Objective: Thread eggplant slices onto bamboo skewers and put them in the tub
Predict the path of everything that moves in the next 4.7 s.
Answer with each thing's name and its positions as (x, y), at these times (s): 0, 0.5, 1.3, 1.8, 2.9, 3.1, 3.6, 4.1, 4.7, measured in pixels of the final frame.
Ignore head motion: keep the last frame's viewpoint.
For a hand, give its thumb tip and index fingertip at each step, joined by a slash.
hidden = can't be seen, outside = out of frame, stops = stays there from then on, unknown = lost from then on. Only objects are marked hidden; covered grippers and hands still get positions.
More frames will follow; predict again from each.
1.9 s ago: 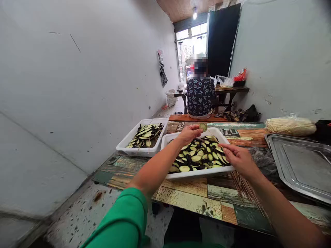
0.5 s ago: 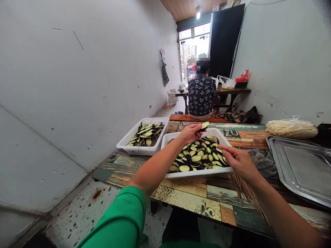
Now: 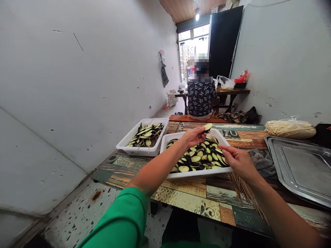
bamboo skewer: (215, 141) (214, 141) (215, 141) (214, 140) (220, 129) (220, 129) (219, 137) (219, 129) (221, 129)
eggplant slice: (207, 127) (206, 128) (209, 128) (208, 128) (225, 135) (226, 135) (226, 139) (225, 132) (227, 136)
left hand: (206, 128)/(207, 128) (204, 129)/(204, 128) (207, 128)/(206, 129) (205, 127)/(204, 127) (222, 136)/(222, 132) (222, 136)/(223, 131) (224, 142)/(226, 138) (218, 131)/(218, 129) (208, 147)/(204, 148)
right hand: (223, 150)/(217, 147) (222, 152)/(216, 148) (222, 151)/(215, 149) (221, 152)/(215, 150) (224, 147)/(218, 147) (224, 147)/(218, 147) (235, 146)/(230, 140) (231, 147)/(226, 142) (228, 145)/(224, 146)

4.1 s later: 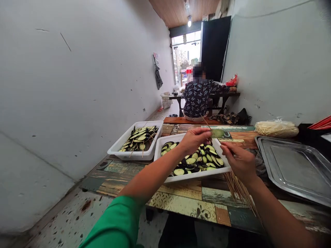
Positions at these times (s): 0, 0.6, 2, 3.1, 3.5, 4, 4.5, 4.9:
bamboo skewer: (212, 131) (214, 130) (205, 145) stops
eggplant slice: (218, 133) (220, 137) (212, 149) stops
left hand: (211, 133)/(211, 131) (203, 148)/(199, 149) (186, 131)/(189, 129) (185, 128)/(186, 127) (185, 128)/(186, 126) (186, 128)/(187, 126) (188, 127)/(188, 126) (186, 124)/(188, 124)
right hand: (224, 148)/(219, 143) (221, 146)/(217, 147) (218, 157)/(214, 160) (216, 156)/(214, 159) (216, 156)/(213, 158) (217, 156)/(214, 159) (217, 154)/(213, 159) (215, 156)/(212, 159)

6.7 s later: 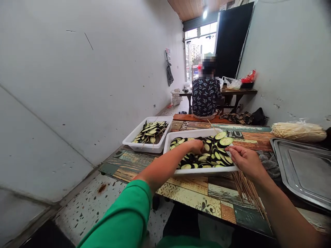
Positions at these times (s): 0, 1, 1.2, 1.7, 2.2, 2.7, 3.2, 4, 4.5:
bamboo skewer: (219, 135) (214, 142) (214, 142) (214, 141) (213, 142) (214, 142) (214, 142) (216, 142) (222, 135)
eggplant slice: (226, 141) (221, 147) (221, 147) (222, 147) (220, 148) (221, 148) (222, 147) (223, 147) (228, 141)
eggplant slice: (221, 136) (214, 142) (214, 142) (215, 142) (213, 143) (215, 142) (215, 142) (216, 142) (223, 135)
eggplant slice: hidden (196, 126) (197, 126) (196, 125) (198, 127) (198, 125) (197, 125) (203, 127) (220, 130)
left hand: (201, 155)/(201, 154) (194, 127)/(194, 125) (195, 127)/(195, 126) (197, 127)/(195, 125) (196, 126)/(195, 127) (196, 127)/(197, 125) (195, 126)/(197, 125) (201, 129)/(200, 128) (209, 135)/(208, 136)
right hand: (228, 149)/(224, 151) (225, 155)/(223, 159) (225, 155)/(223, 160) (225, 154)/(223, 159) (224, 156)/(222, 160) (225, 155)/(222, 159) (225, 156)/(223, 159) (226, 154)/(223, 158) (229, 149)/(225, 151)

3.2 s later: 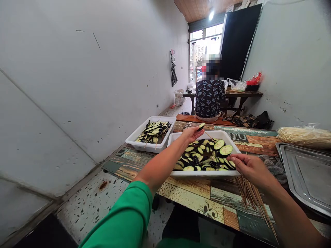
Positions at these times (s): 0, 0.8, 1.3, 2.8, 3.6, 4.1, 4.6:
bamboo skewer: (218, 144) (220, 144) (227, 138) (219, 144) (222, 144) (223, 143) (224, 141)
eggplant slice: (226, 150) (228, 150) (233, 144) (227, 149) (229, 150) stops
eggplant slice: (219, 145) (221, 144) (228, 138) (220, 144) (223, 144) (223, 143) (224, 141)
eggplant slice: (201, 126) (207, 129) (225, 132) (216, 138) (219, 138) (220, 137) (221, 135)
eggplant slice: hidden hidden hidden (203, 127) (207, 127) (209, 127) (218, 132)
left hand: (199, 127)/(201, 126) (204, 130)/(204, 129) (213, 137)/(212, 138) (200, 127)/(200, 127) (206, 127)/(202, 129) (209, 128)/(205, 130) (217, 132)/(214, 134)
right hand: (230, 159)/(227, 163) (231, 157)/(227, 161) (234, 153)/(229, 154) (231, 157)/(227, 161) (233, 156)/(228, 161) (233, 155)/(228, 160) (232, 155)/(227, 157)

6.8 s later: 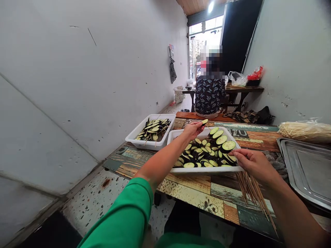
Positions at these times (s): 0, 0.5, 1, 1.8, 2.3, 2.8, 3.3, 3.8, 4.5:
bamboo skewer: (221, 140) (222, 140) (222, 137) (156, 122) hidden hidden hidden hidden hidden
eggplant slice: (229, 145) (230, 145) (228, 143) (155, 129) hidden hidden hidden hidden hidden
eggplant slice: (221, 140) (223, 140) (222, 137) (155, 125) hidden hidden hidden hidden hidden
eggplant slice: (218, 134) (219, 134) (218, 131) (156, 120) hidden hidden hidden hidden hidden
eggplant slice: (214, 131) (215, 130) (216, 127) (157, 116) hidden hidden hidden hidden hidden
eggplant slice: (204, 122) (209, 125) (212, 124) (158, 110) hidden hidden hidden hidden hidden
bamboo skewer: hidden hidden hidden hidden hidden (249, 146) (223, 139) (219, 143) (221, 142)
left hand: (204, 123)/(202, 123) (210, 125)/(206, 126) (216, 127)/(217, 130) (157, 109)/(153, 106) (204, 144)/(206, 140) (216, 155)/(214, 154) (208, 131)/(205, 129) (205, 128)/(203, 128) (209, 128)/(206, 129)

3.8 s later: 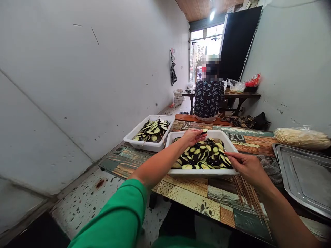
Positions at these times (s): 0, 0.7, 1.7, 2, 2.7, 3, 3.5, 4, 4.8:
bamboo skewer: (217, 146) (219, 145) (226, 142) (226, 142) (221, 141) (221, 141) (219, 143) stops
eggplant slice: (204, 131) (207, 131) (229, 145) (229, 144) (226, 147) (226, 147) (224, 148) stops
eggplant slice: hidden hidden hidden hidden (200, 140) (202, 138) (200, 132) (202, 130) (205, 131)
left hand: (204, 130)/(202, 130) (208, 131)/(205, 131) (221, 144)/(220, 146) (211, 163)/(213, 161) (202, 139)/(206, 137) (204, 139)/(208, 132) (203, 134)/(204, 130) (202, 130)/(201, 129) (205, 131)/(204, 131)

